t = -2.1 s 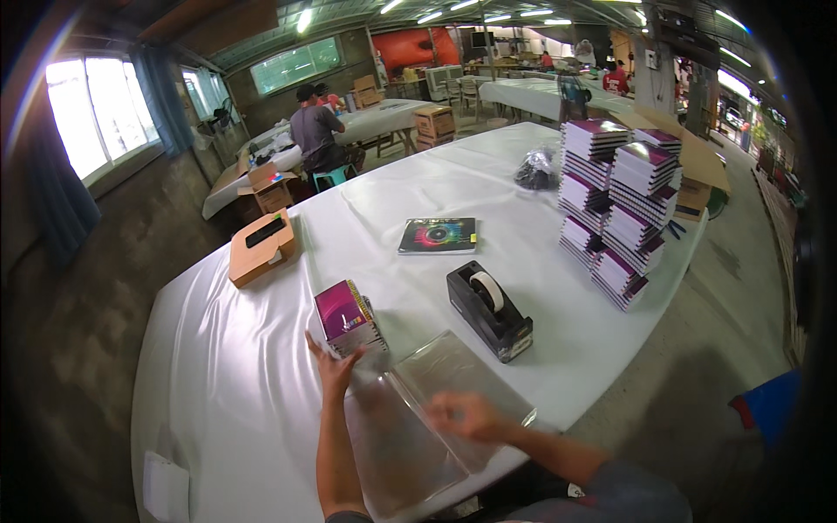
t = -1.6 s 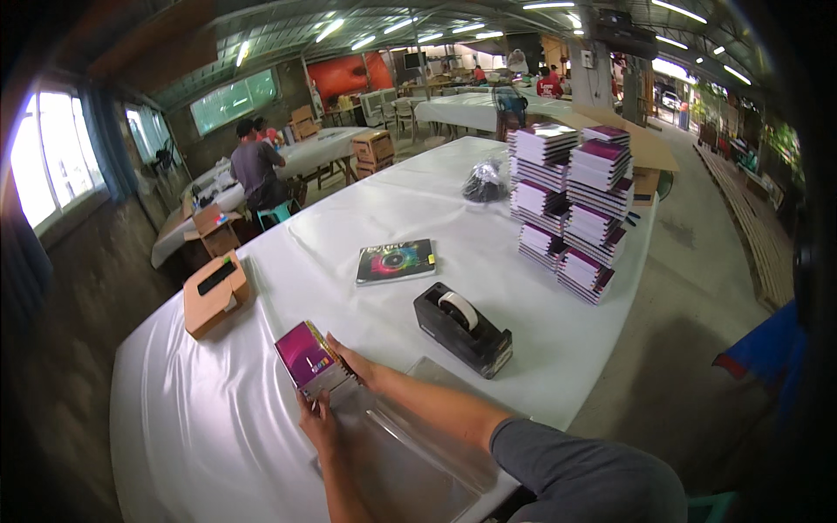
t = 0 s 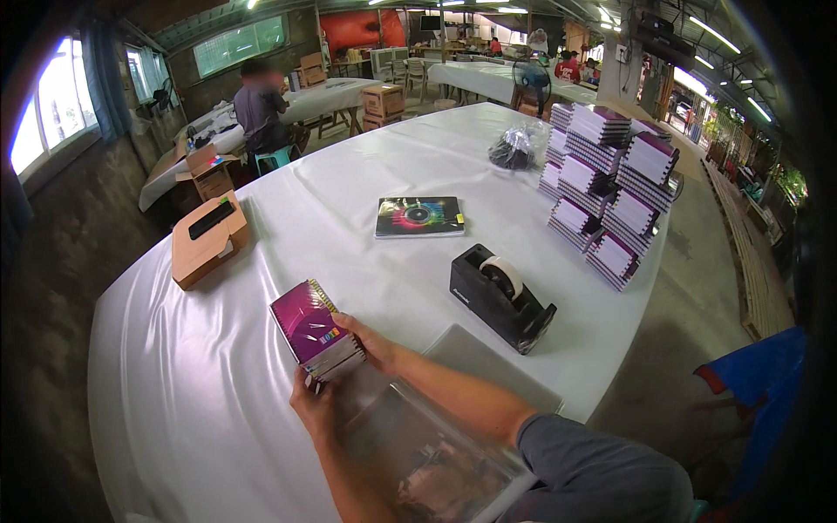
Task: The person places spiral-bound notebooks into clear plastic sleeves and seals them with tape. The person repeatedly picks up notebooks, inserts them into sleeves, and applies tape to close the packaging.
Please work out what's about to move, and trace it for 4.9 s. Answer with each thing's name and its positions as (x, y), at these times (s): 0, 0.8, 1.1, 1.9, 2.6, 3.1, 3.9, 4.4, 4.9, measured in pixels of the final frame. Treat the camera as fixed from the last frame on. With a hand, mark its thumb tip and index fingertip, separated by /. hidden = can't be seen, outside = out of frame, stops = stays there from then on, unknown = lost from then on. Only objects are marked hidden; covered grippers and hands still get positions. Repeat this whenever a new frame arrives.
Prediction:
bundle of spiral notebooks with blue back cover: (650, 157) (650, 157) (650, 157) (643, 153) (645, 156) (672, 153) (444, 465) (446, 448) (471, 419)
left hand: (339, 380)/(309, 360) (347, 384)/(300, 361) (358, 414)/(289, 379) (485, 498)/(450, 451) (493, 512)/(441, 475) (500, 513)/(453, 478) (464, 479)/(395, 462) (461, 457)/(403, 454) (466, 469)/(383, 468)
right hand: (338, 313)/(320, 330) (359, 311)/(341, 320) (607, 288)/(636, 259) (638, 182)/(652, 140) (631, 179)/(638, 139) (659, 173)/(672, 155) (473, 493)/(436, 407) (466, 483)/(438, 408) (470, 430)/(448, 405)

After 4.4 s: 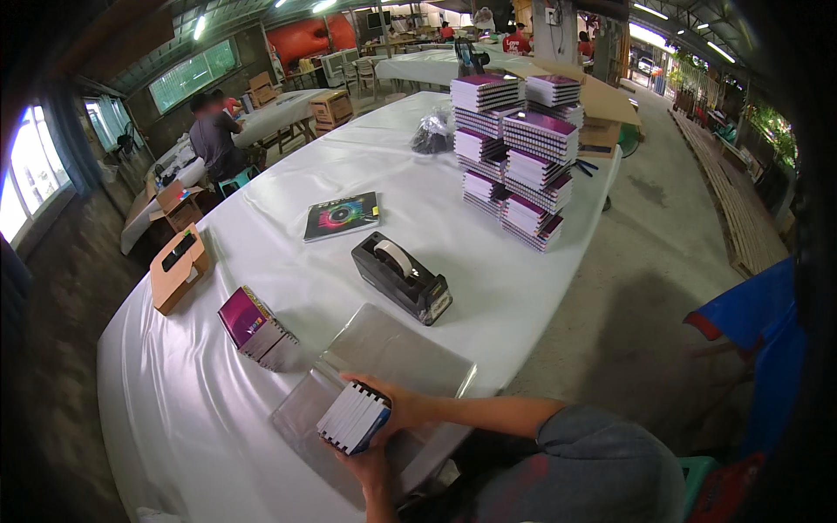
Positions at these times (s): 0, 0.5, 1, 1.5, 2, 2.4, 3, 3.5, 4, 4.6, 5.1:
bundle of spiral notebooks with blue back cover: (354, 417) (363, 390) (360, 395) (361, 395) (360, 396) (351, 394) (360, 389) (355, 386) (351, 405) (357, 402) (350, 400)
clear plastic wrapping sheet: (377, 382) (377, 382) (377, 382) (364, 406) (364, 406) (356, 409) (369, 382) (359, 403) (363, 401) (368, 397) (371, 400)
left hand: (381, 427)/(326, 425) (376, 436)/(305, 436) (374, 453)/(328, 454) (335, 442)/(312, 425) (335, 458)/(305, 427) (337, 455)/(292, 420) (371, 411)/(314, 382) (344, 447)/(292, 416) (351, 430)/(297, 401) (360, 419)/(299, 389) (375, 413)/(291, 374)
right hand: (372, 448)/(341, 381) (361, 397)/(353, 378) (350, 405)/(359, 395) (343, 409)/(357, 398) (344, 408)/(357, 397) (337, 405)/(348, 395) (343, 403)/(353, 391) (342, 393)/(344, 385) (340, 418)/(348, 403) (343, 417)/(364, 396) (328, 397)/(343, 352)

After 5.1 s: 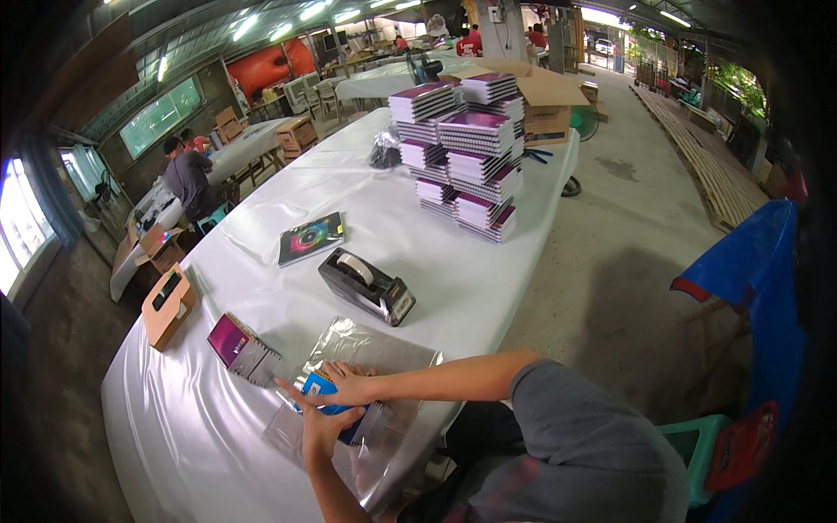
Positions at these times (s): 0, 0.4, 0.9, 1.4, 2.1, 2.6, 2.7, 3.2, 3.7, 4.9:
clear plastic wrapping sheet: (354, 400) (352, 401) (350, 394) (354, 390) (337, 408) (341, 408) stops
left hand: (357, 411)/(278, 382) (324, 419)/(289, 394) (341, 428)/(318, 409) (344, 423)/(323, 408) (336, 418)/(326, 378) (342, 422)/(325, 392) (344, 424)/(326, 396) (359, 423)/(318, 397) (371, 411)/(331, 386) (343, 422)/(313, 397)
right hand: (315, 402)/(326, 360) (322, 408)/(320, 365) (370, 375)/(378, 338) (365, 361)/(366, 323) (336, 414)/(337, 396) (340, 392)/(306, 386) (347, 396)/(304, 401) (348, 402)/(338, 399) (348, 405)/(331, 405) (389, 277)/(399, 281)

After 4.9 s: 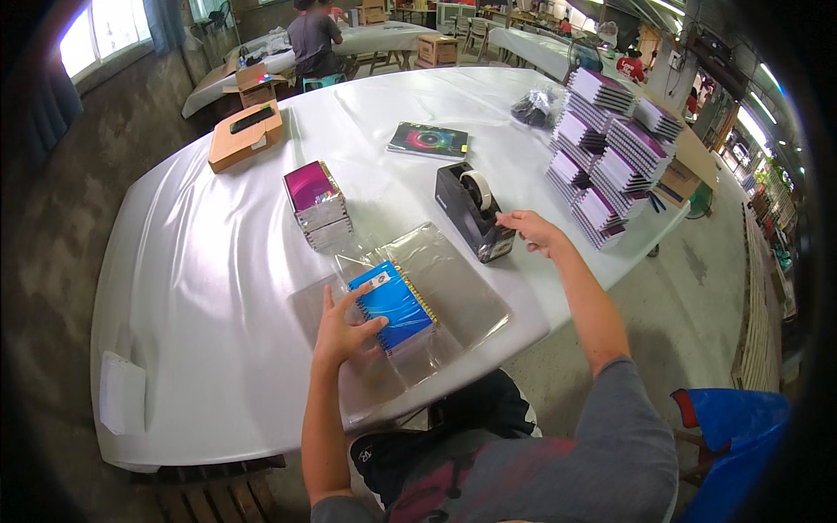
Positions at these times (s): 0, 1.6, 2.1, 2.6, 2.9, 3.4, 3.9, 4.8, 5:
bundle of spiral notebooks with blue back cover: (391, 306) (397, 307) (395, 321) (395, 321) (396, 319) (392, 322) stops
clear plastic wrapping sheet: (394, 312) (399, 311) (395, 321) (400, 331) stops
left hand: (382, 325)/(365, 285) (390, 323)/(357, 284) (433, 343)/(348, 320) (383, 348)/(382, 321) (387, 353)/(402, 325) (364, 312)/(363, 285) (352, 276)/(347, 234) (365, 362)/(375, 325) (359, 365)/(377, 324)
right hand: (497, 216)/(501, 225) (401, 307)/(400, 266) (407, 346)/(410, 274) (420, 344)/(421, 289) (426, 342)/(417, 301) (414, 336)/(394, 327) (409, 336)/(394, 328) (423, 354)/(402, 316) (492, 219)/(503, 207)

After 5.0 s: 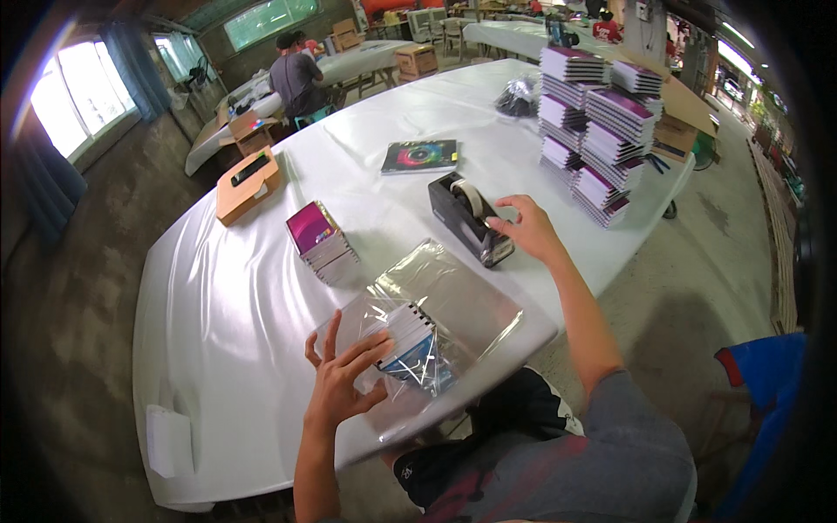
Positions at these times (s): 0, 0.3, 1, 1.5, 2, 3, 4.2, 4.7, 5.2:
strip of clear tape: hidden hidden (504, 251) (378, 338) (389, 335) hidden hidden hidden hidden
strip of clear tape: hidden hidden hidden hidden hidden hidden hidden (496, 219) (537, 244)
left hand: (380, 386)/(389, 346) (373, 383)/(384, 347) (370, 385)/(387, 348) (378, 402)/(402, 349) (380, 401)/(405, 351) (391, 323)/(385, 314) (403, 357)/(401, 344) stops
right hand: (488, 223)/(498, 208) (479, 220)/(482, 228) (511, 254)/(503, 243) (385, 341)/(350, 279) (405, 322)/(361, 266) (406, 317)/(404, 310) (500, 218)/(504, 229) (510, 221)/(500, 223) (534, 245)/(539, 244)

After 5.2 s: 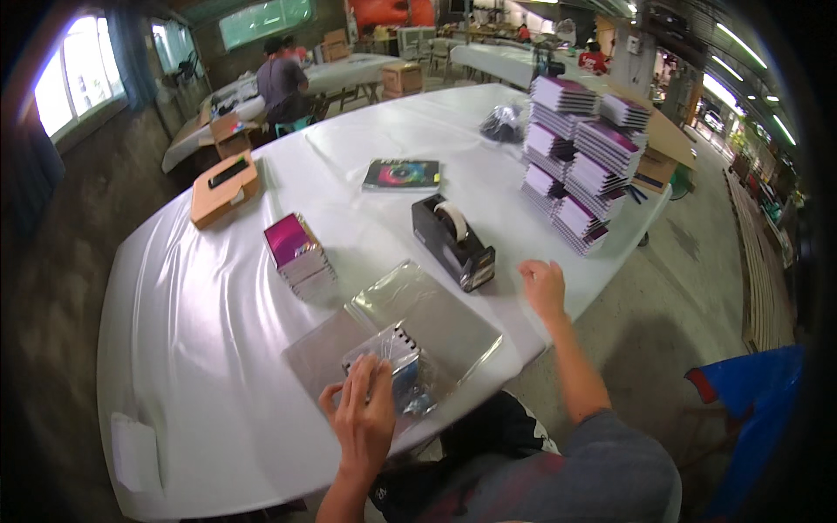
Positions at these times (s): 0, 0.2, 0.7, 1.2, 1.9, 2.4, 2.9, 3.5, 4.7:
bundle of spiral notebooks with blue back cover: (385, 365) (386, 363) (382, 362) (389, 362) (397, 340) (385, 370) (385, 370) (390, 377) (397, 375)
clear plastic wrapping sheet: (390, 371) (391, 368) (383, 366) (390, 365) (397, 343) (388, 373) (388, 373) (393, 382) (401, 380)
strip of clear tape: (519, 271) (496, 289) (390, 364) (401, 374) hidden hidden hidden hidden hidden
left hand: (384, 386)/(385, 370) (389, 384)/(390, 365) (393, 381)/(362, 339) (395, 388)/(392, 354) (394, 359)/(325, 290) (391, 393)/(348, 359) (356, 410)/(314, 387) (381, 407)/(375, 371) (372, 411)/(379, 366)
right hand: (517, 271)/(522, 271) (492, 284)/(488, 290) (399, 354)/(393, 377) (401, 372)/(402, 392) (384, 418)/(368, 398) (412, 405)/(384, 365) (434, 348)/(420, 306) (435, 397)/(389, 381) (473, 225)/(479, 204)

